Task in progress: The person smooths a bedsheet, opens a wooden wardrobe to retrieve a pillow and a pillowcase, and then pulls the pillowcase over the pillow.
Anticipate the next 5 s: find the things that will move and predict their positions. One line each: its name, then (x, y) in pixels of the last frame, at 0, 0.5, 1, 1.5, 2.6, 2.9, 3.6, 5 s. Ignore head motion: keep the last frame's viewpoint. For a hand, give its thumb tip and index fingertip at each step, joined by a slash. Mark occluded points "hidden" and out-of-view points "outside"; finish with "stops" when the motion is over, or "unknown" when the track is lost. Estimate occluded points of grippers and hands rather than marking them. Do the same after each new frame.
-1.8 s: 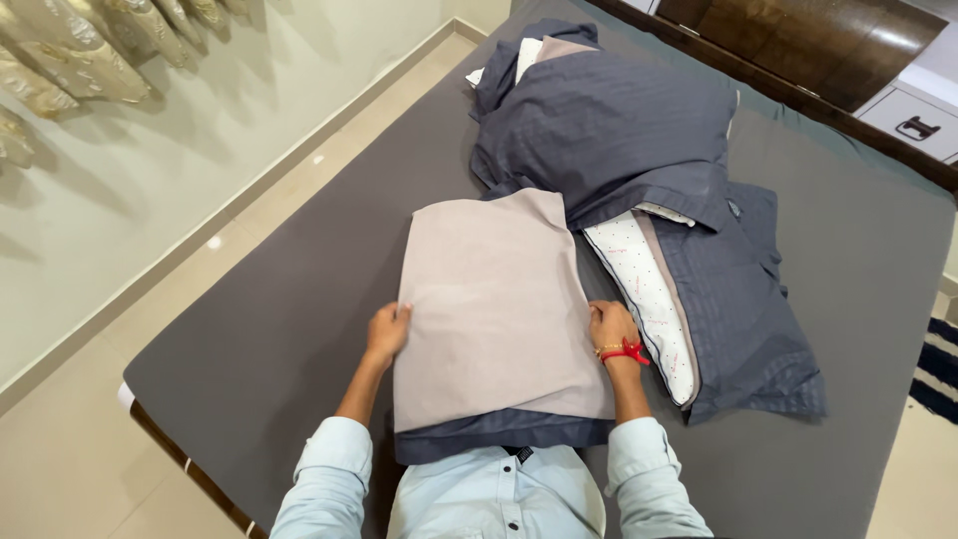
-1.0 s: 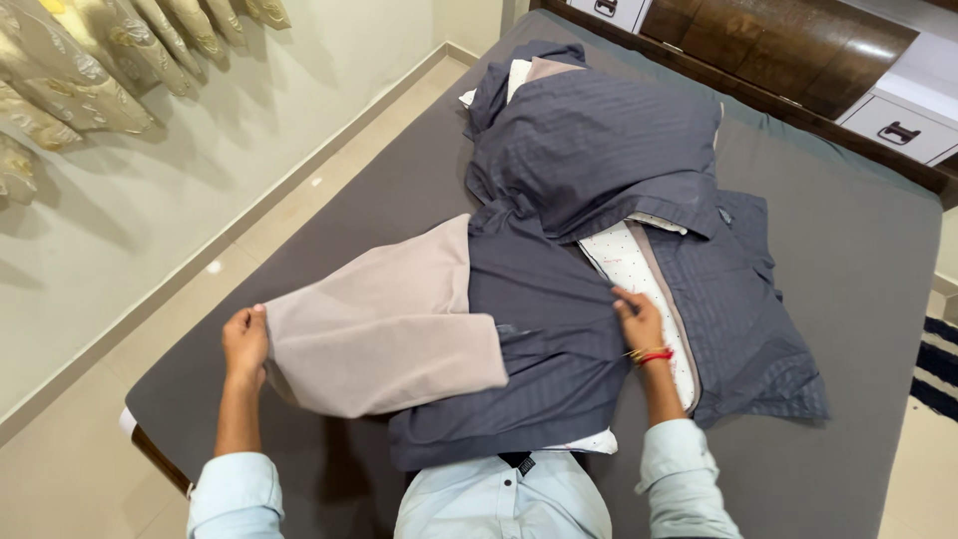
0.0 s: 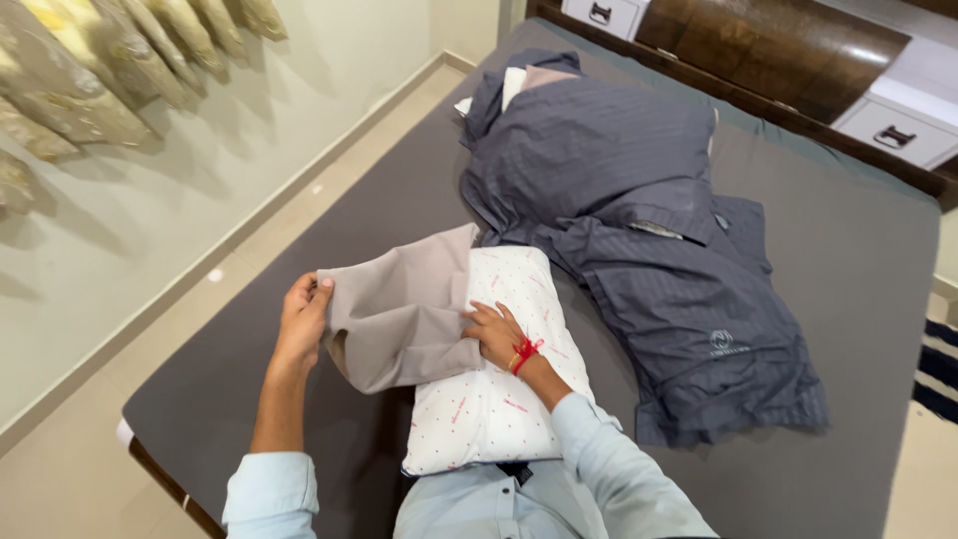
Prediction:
beige pillowcase: (401, 311) (475, 209) (489, 252) (488, 242) (510, 239) (502, 146) (484, 261) (488, 240)
white dotted pillow: (494, 367) (494, 367) (494, 367) (494, 367) (494, 367) (494, 367) (508, 413) (488, 363)
left hand: (325, 280)/(334, 280) (348, 157)/(340, 136) (418, 355)/(422, 319) (453, 311)/(456, 298) (412, 248)/(413, 254) (392, 149)/(374, 125) (422, 346)/(409, 325) (442, 260)/(437, 252)
right hand: (485, 344)/(466, 332) (646, 138)/(622, 137) (554, 281)/(572, 256) (465, 307)/(471, 292) (584, 255)/(595, 253) (612, 172)/(614, 144) (573, 345)/(565, 330) (454, 301)/(483, 287)

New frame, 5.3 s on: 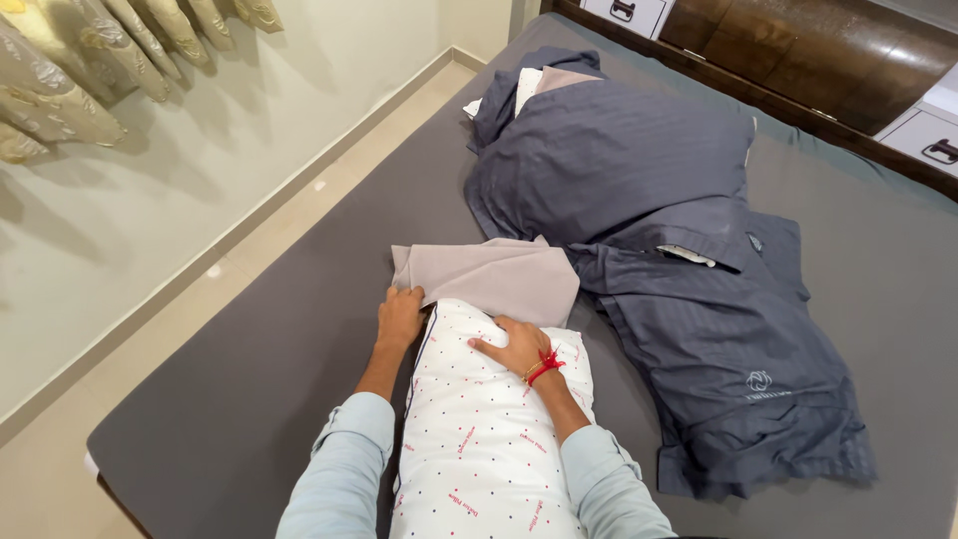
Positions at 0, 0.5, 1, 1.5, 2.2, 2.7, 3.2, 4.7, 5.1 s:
white dotted pillow: (491, 422) (485, 430) (484, 434) (489, 443) (518, 445) (514, 450) (513, 451) (515, 445) (508, 442)
left hand: (425, 310)/(422, 297) (451, 306)/(431, 306) (438, 331)/(441, 320) (442, 348)/(440, 341) (562, 370)/(535, 338) (528, 347)/(526, 333) (517, 342)/(525, 329) (433, 325)/(436, 312) (431, 350)/(425, 335)
right hand: (467, 346)/(494, 329) (468, 341)/(488, 332) (479, 329)/(495, 308) (523, 291)/(521, 281) (582, 332)/(575, 327) (578, 340)/(583, 325) (570, 335)/(564, 332) (574, 343)/(582, 323) (562, 360)/(566, 341)

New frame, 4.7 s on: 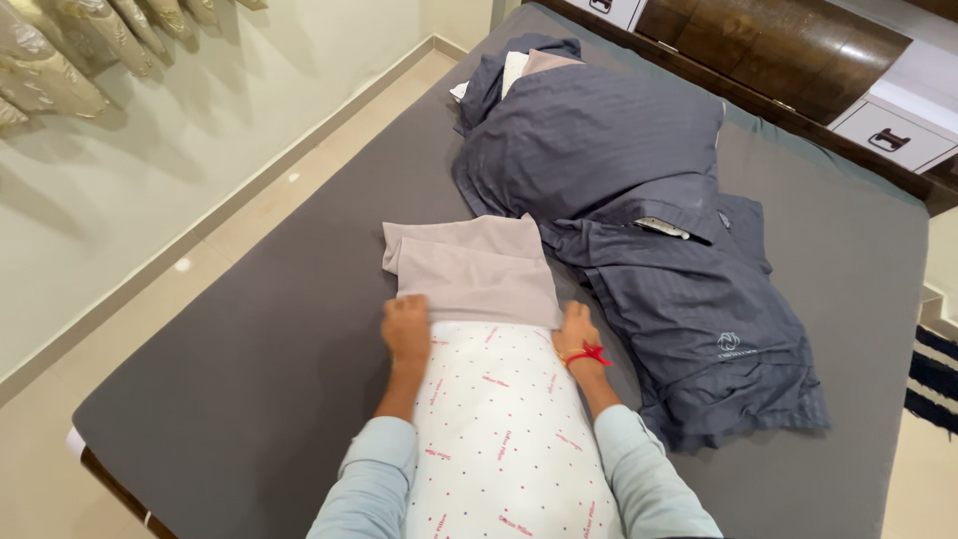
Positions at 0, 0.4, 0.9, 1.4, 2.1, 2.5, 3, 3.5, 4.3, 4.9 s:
beige pillowcase: (472, 273) (477, 283) (481, 276) (475, 292) (470, 284) (473, 298) (454, 295) (466, 289) (476, 304) (470, 313)
white dotted pillow: (501, 427) (496, 425) (504, 417) (488, 419) (481, 410) (483, 417) (467, 415) (475, 410) (482, 419) (481, 425)
left hand: (419, 314)/(421, 301) (417, 340)/(411, 326) (412, 362)/(403, 339) (388, 367)/(388, 357) (408, 360)/(402, 354) (401, 396)/(394, 381) (374, 398)/(353, 379) (432, 355)/(429, 350) (384, 396)/(383, 386) (384, 416)/(370, 390)
right hand: (557, 329)/(565, 310) (546, 346)/(550, 329) (592, 362)/(606, 341) (578, 356)/(574, 350) (546, 352)/(548, 339) (565, 382)/(570, 362) (560, 376)/(569, 360) (519, 352)/(519, 344) (574, 395)/(579, 377) (585, 394)/(589, 375)

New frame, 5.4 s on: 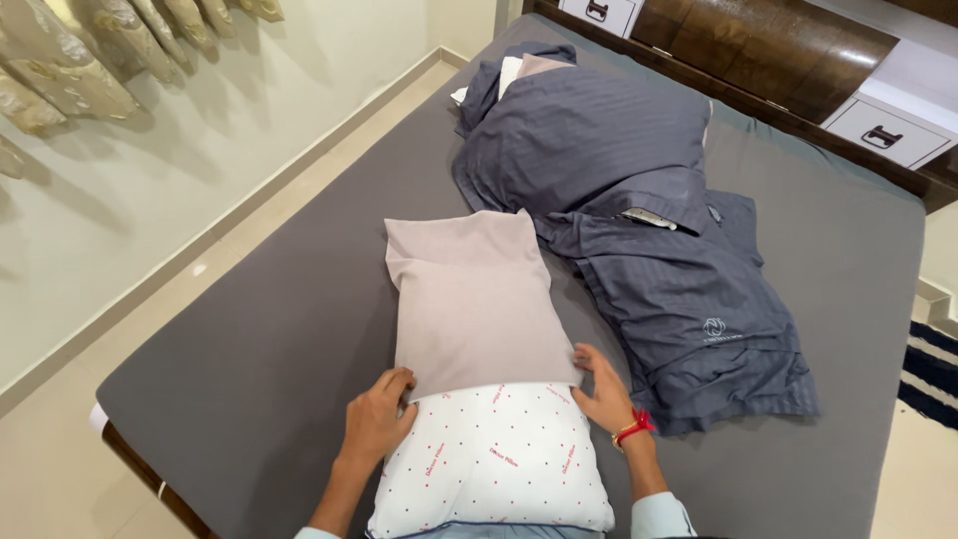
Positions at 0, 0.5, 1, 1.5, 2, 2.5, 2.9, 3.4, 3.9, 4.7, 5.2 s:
beige pillowcase: (476, 307) (476, 295) (481, 312) (482, 325) (482, 323) (485, 330) (489, 336) (486, 335) (487, 341) (487, 354) (482, 353)
white dotted pillow: (488, 412) (491, 402) (490, 416) (493, 426) (493, 418) (497, 414) (498, 429) (498, 425) (498, 447) stops
left hand: (413, 399)/(412, 380) (449, 339)/(446, 334) (429, 361)/(427, 358) (406, 363)/(404, 365) (424, 356)/(424, 356) (416, 362)/(409, 370) (430, 368)/(419, 349) (442, 363)/(438, 337) (431, 372)/(426, 375) (411, 367)/(404, 386) (436, 374)/(433, 368)
right hand: (573, 383)/(574, 344) (532, 342)/(537, 342) (541, 357)/(543, 356) (567, 361)/(567, 355) (561, 350)/(560, 350) (570, 355)/(566, 361) (560, 362)/(564, 349) (532, 353)/(533, 341) (552, 353)/(552, 357) (573, 361)/(569, 375) (532, 362)/(536, 357)

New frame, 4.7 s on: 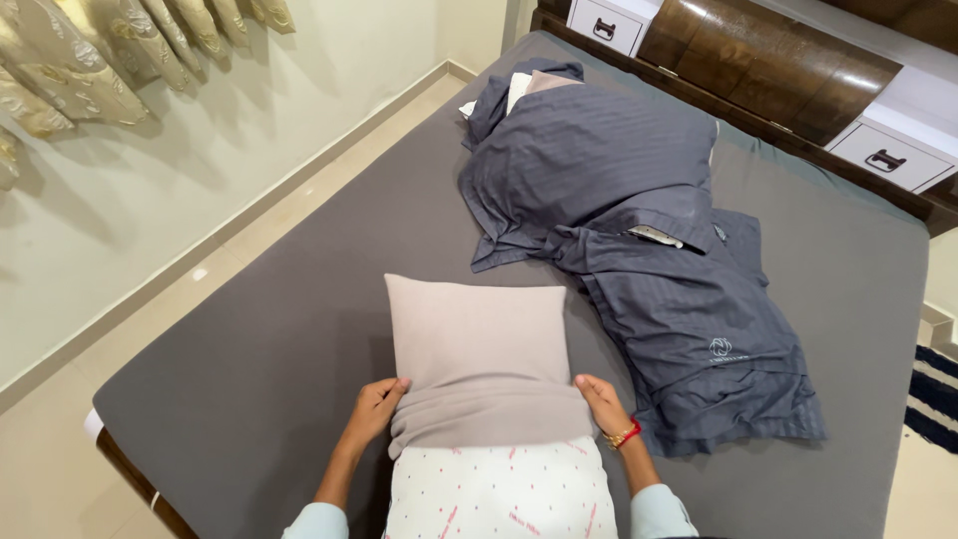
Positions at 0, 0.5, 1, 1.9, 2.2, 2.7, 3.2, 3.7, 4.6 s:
left hand: (408, 379)/(401, 399) (434, 386)/(431, 381) (440, 375)/(438, 369) (411, 386)/(397, 408) (425, 361)/(414, 348) (457, 356)/(442, 329) (451, 370)/(434, 345) (414, 378)/(413, 377) (418, 381)/(415, 380)
right hand: (571, 374)/(568, 388) (531, 375)/(535, 370) (516, 368)/(518, 359) (522, 363)/(523, 366) (523, 369)/(524, 357) (552, 370)/(554, 369) (564, 375)/(560, 377) (554, 378)/(554, 377) (532, 365)/(535, 370)

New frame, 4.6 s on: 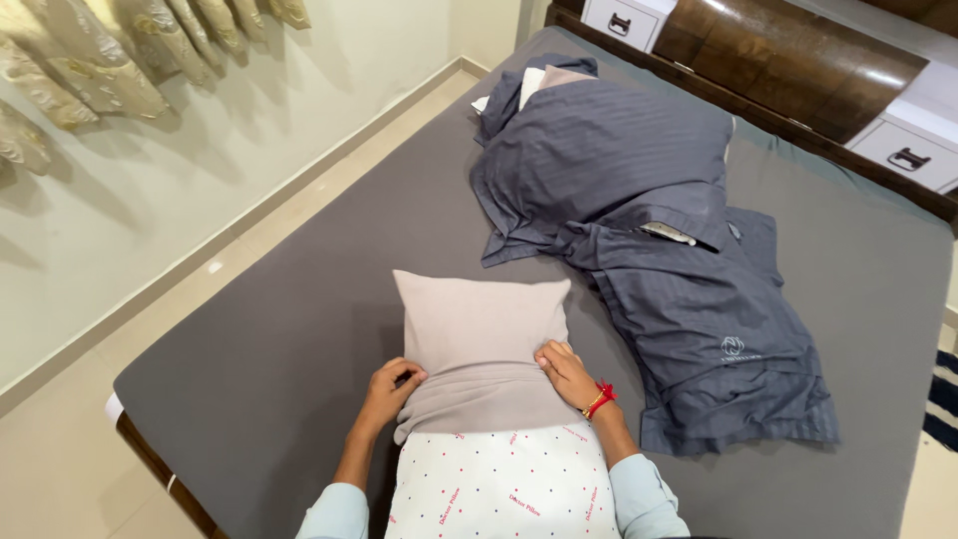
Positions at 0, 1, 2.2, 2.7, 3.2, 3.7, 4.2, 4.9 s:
beige pillowcase: (485, 356) (489, 359) (492, 359) (486, 356) (421, 295) (379, 312) (388, 197) (485, 319)
white dotted pillow: (495, 451) (503, 452) (504, 451) (499, 445) (445, 398) (355, 432) (407, 344) (512, 400)
left hand: (425, 375)/(422, 373) (484, 343)/(468, 301) (495, 329)/(477, 301) (443, 371)/(406, 348) (485, 320)/(443, 274) (347, 331)/(342, 303) (338, 250)/(338, 230) (406, 335)/(405, 330)
right hand: (538, 359)/(541, 364) (541, 376)/(554, 377) (568, 381)/(570, 352) (551, 382)/(556, 349) (499, 313)/(479, 291) (440, 350)/(441, 326) (510, 283)/(503, 252) (571, 349)/(575, 336)

